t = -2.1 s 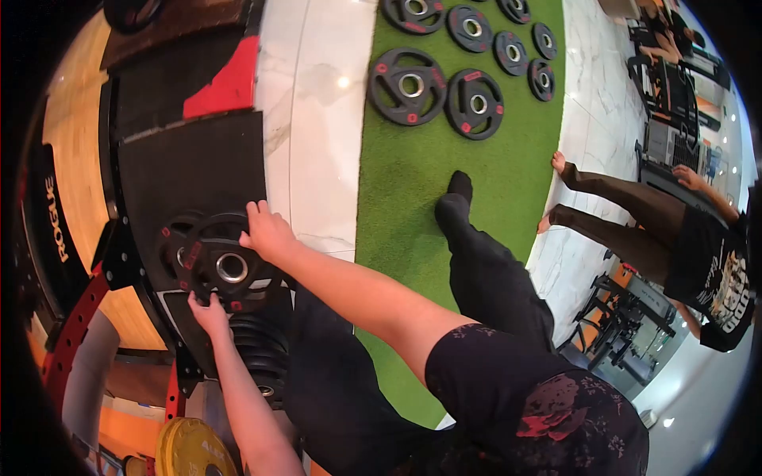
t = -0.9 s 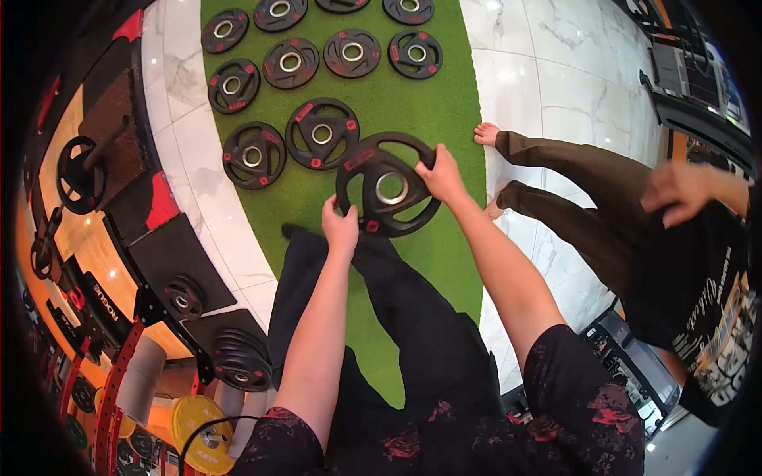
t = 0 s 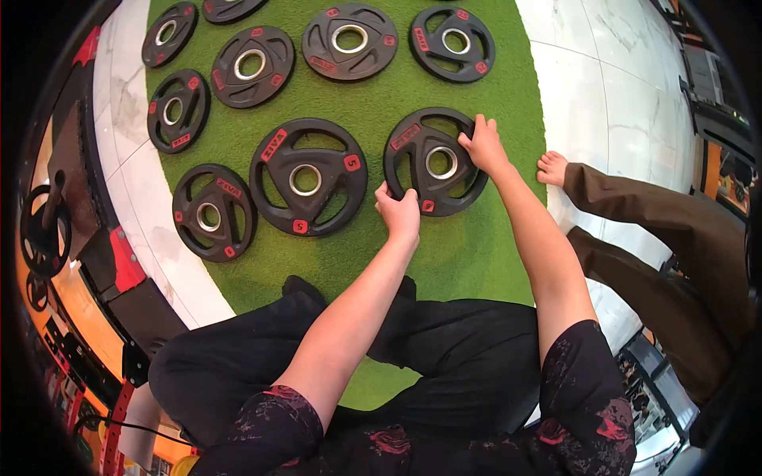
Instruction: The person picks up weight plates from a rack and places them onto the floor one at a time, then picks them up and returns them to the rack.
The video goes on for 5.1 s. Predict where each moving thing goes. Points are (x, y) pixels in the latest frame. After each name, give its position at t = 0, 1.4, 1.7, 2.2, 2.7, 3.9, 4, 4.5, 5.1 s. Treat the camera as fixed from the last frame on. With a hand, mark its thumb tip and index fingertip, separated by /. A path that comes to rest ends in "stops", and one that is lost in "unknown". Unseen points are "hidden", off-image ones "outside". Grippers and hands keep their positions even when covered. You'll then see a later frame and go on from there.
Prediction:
left hand: (405, 193)/(384, 182) (185, 445)/(167, 420) (183, 460)/(173, 456) outside (172, 414)/(164, 412) (166, 389)/(168, 389) (168, 378)/(171, 378) (180, 377)/(171, 376) (184, 378)/(174, 379)
right hand: (460, 136)/(477, 124) outside unknown

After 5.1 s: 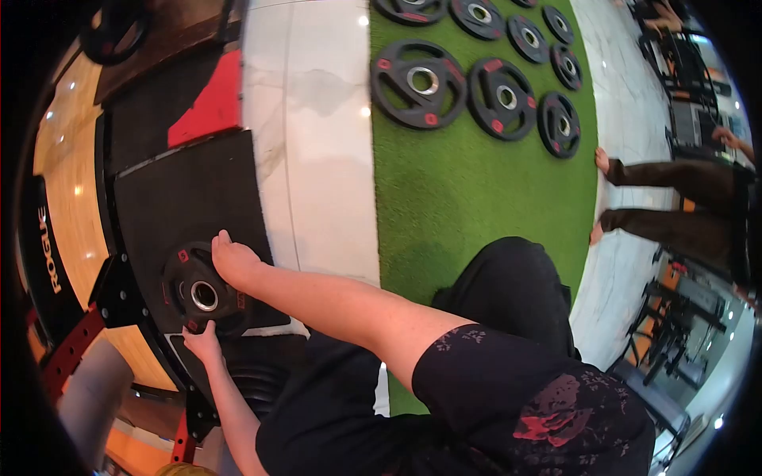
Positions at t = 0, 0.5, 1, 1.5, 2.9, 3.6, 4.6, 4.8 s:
black 5 kg tri-grip weight plate: (206, 293) (314, 313) (681, 286) (685, 207) (592, 147) stops
left hand: (210, 322)/(185, 324) (288, 367)/(228, 335) (664, 345)/(650, 319) (688, 215)/(673, 197) (586, 159)/(570, 155) (617, 171)/(601, 164) (643, 392)/(621, 394) (626, 438)/(603, 441)
right hand: (222, 257)/(223, 247) (426, 262)/(428, 235) (696, 254)/(692, 240) (690, 205)/(689, 197) (602, 139)/(603, 136) (633, 149)/(629, 139) (718, 271)/(714, 253) (722, 287)/(717, 270)

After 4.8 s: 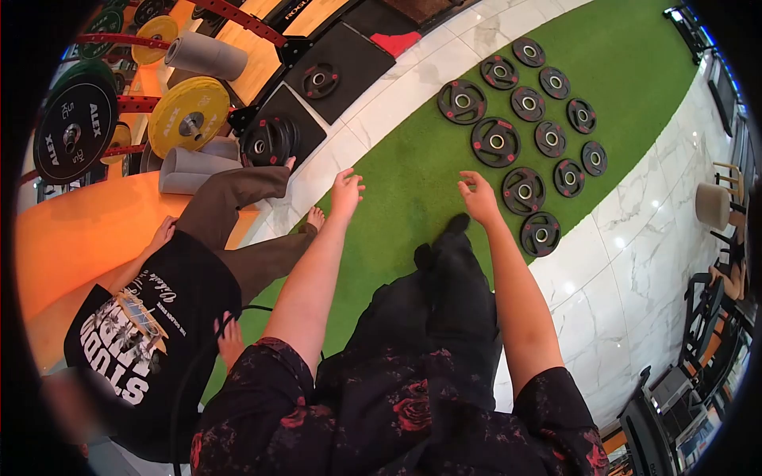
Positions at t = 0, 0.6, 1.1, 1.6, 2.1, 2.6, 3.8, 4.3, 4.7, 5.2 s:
black 5 kg tri-grip weight plate: (319, 80) (319, 80) (319, 80) (319, 80) (320, 80) (326, 89) (422, 140) stops
left hand: (357, 176)/(353, 169) (317, 122)/(313, 124) (295, 100)/(293, 100) (299, 89)/(293, 87) (306, 87)/(298, 87) (309, 95)/(303, 92) (404, 132)/(402, 126) (404, 135)/(403, 126) (403, 120)/(401, 111) (453, 94)/(451, 71)
right hand: (460, 185)/(463, 175) (412, 110)/(415, 105) (376, 87)/(381, 83) (337, 71)/(344, 63) (328, 70)/(336, 63) (336, 80)/(344, 73) (439, 142)/(450, 141) (440, 143)/(450, 141) (454, 155)/(464, 154) (518, 140)/(543, 130)

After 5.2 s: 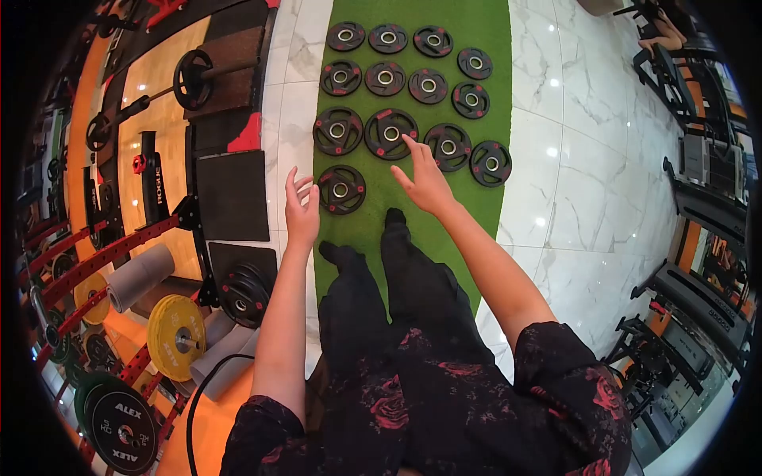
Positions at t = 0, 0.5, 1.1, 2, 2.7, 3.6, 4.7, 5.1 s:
black 5 kg tri-grip weight plate: (341, 189) (341, 189) (341, 189) (340, 189) (310, 192) (225, 221) stops
left hand: (316, 188)/(296, 169) (292, 205)/(272, 190) (310, 222)/(298, 210) (325, 201)/(317, 200) (295, 207)/(288, 205) (221, 235)/(217, 237) (218, 224)/(211, 226) (247, 164)/(239, 163)
right hand: (396, 170)/(407, 136) (383, 180)/(392, 147) (358, 206)/(354, 182) (350, 176)/(356, 163) (322, 173)/(323, 161) (225, 207)/(223, 197) (226, 192)/(227, 187) (272, 139)/(274, 131)

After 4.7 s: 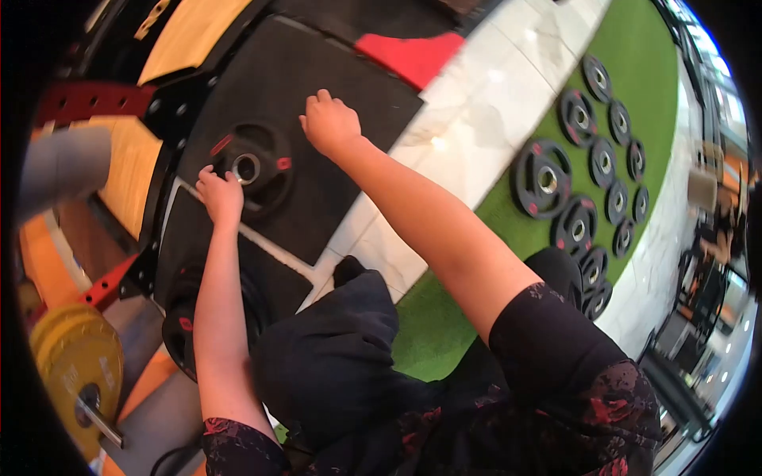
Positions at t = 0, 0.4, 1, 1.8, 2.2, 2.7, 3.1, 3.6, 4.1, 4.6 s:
black 5 kg tri-grip weight plate: (542, 178) (542, 178) (542, 178) (535, 182) (484, 156) (277, 155) (246, 172) (246, 170) (255, 175) (255, 175)
left hand: (227, 172)/(209, 166) (437, 111)/(416, 90) (530, 180)/(516, 162) (518, 178)/(510, 163) (444, 146)/(433, 123) (234, 177)/(218, 164) (215, 199)/(201, 193) (216, 197)/(203, 190) (225, 155)/(210, 153) (540, 141)/(528, 121)
right hand: (305, 119)/(317, 110) (533, 126)/(538, 115) (564, 174)/(573, 172) (556, 174)/(562, 175) (522, 148)/(529, 149) (314, 114)/(335, 102) (263, 133)/(280, 116) (270, 132)/(281, 113) (296, 110)/(313, 95) (592, 150)/(597, 150)

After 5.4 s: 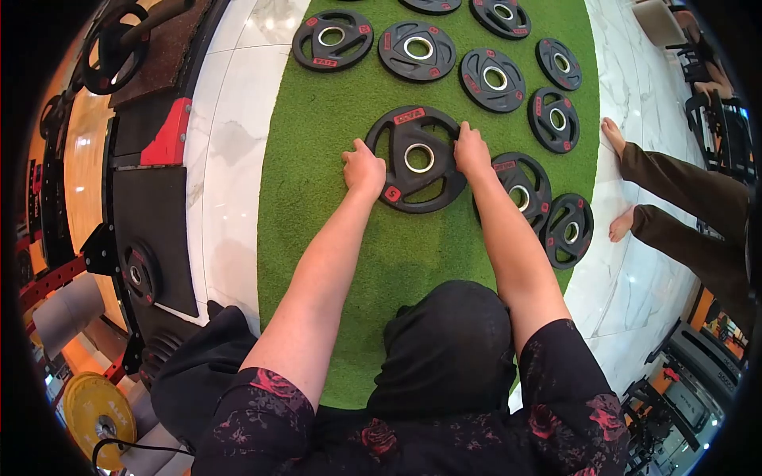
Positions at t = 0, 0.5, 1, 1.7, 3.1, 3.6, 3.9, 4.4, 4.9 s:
black 5 kg tri-grip weight plate: (519, 195) (519, 195) (519, 195) hidden (520, 199) (520, 202) (509, 205) (383, 154) (134, 218)
black 5 kg tri-grip weight plate: (418, 158) (292, 155) (118, 247) (135, 278) stops
left hand: (377, 160)/(356, 146) (252, 166)/(234, 159) (110, 265)/(104, 262) (133, 297)/(130, 297) (485, 202)/(466, 181) (486, 198)/(472, 181) (470, 197)/(457, 182) (335, 154)/(321, 146) (122, 231)/(119, 225)
right hand: (458, 143)/(464, 132) (342, 120)/(347, 110) (125, 207)/(124, 195) (130, 251)/(126, 242) (534, 178)/(548, 174) (534, 186)/(545, 174) (523, 186)/(533, 180) (416, 122)/(431, 109) (154, 166)/(163, 142)

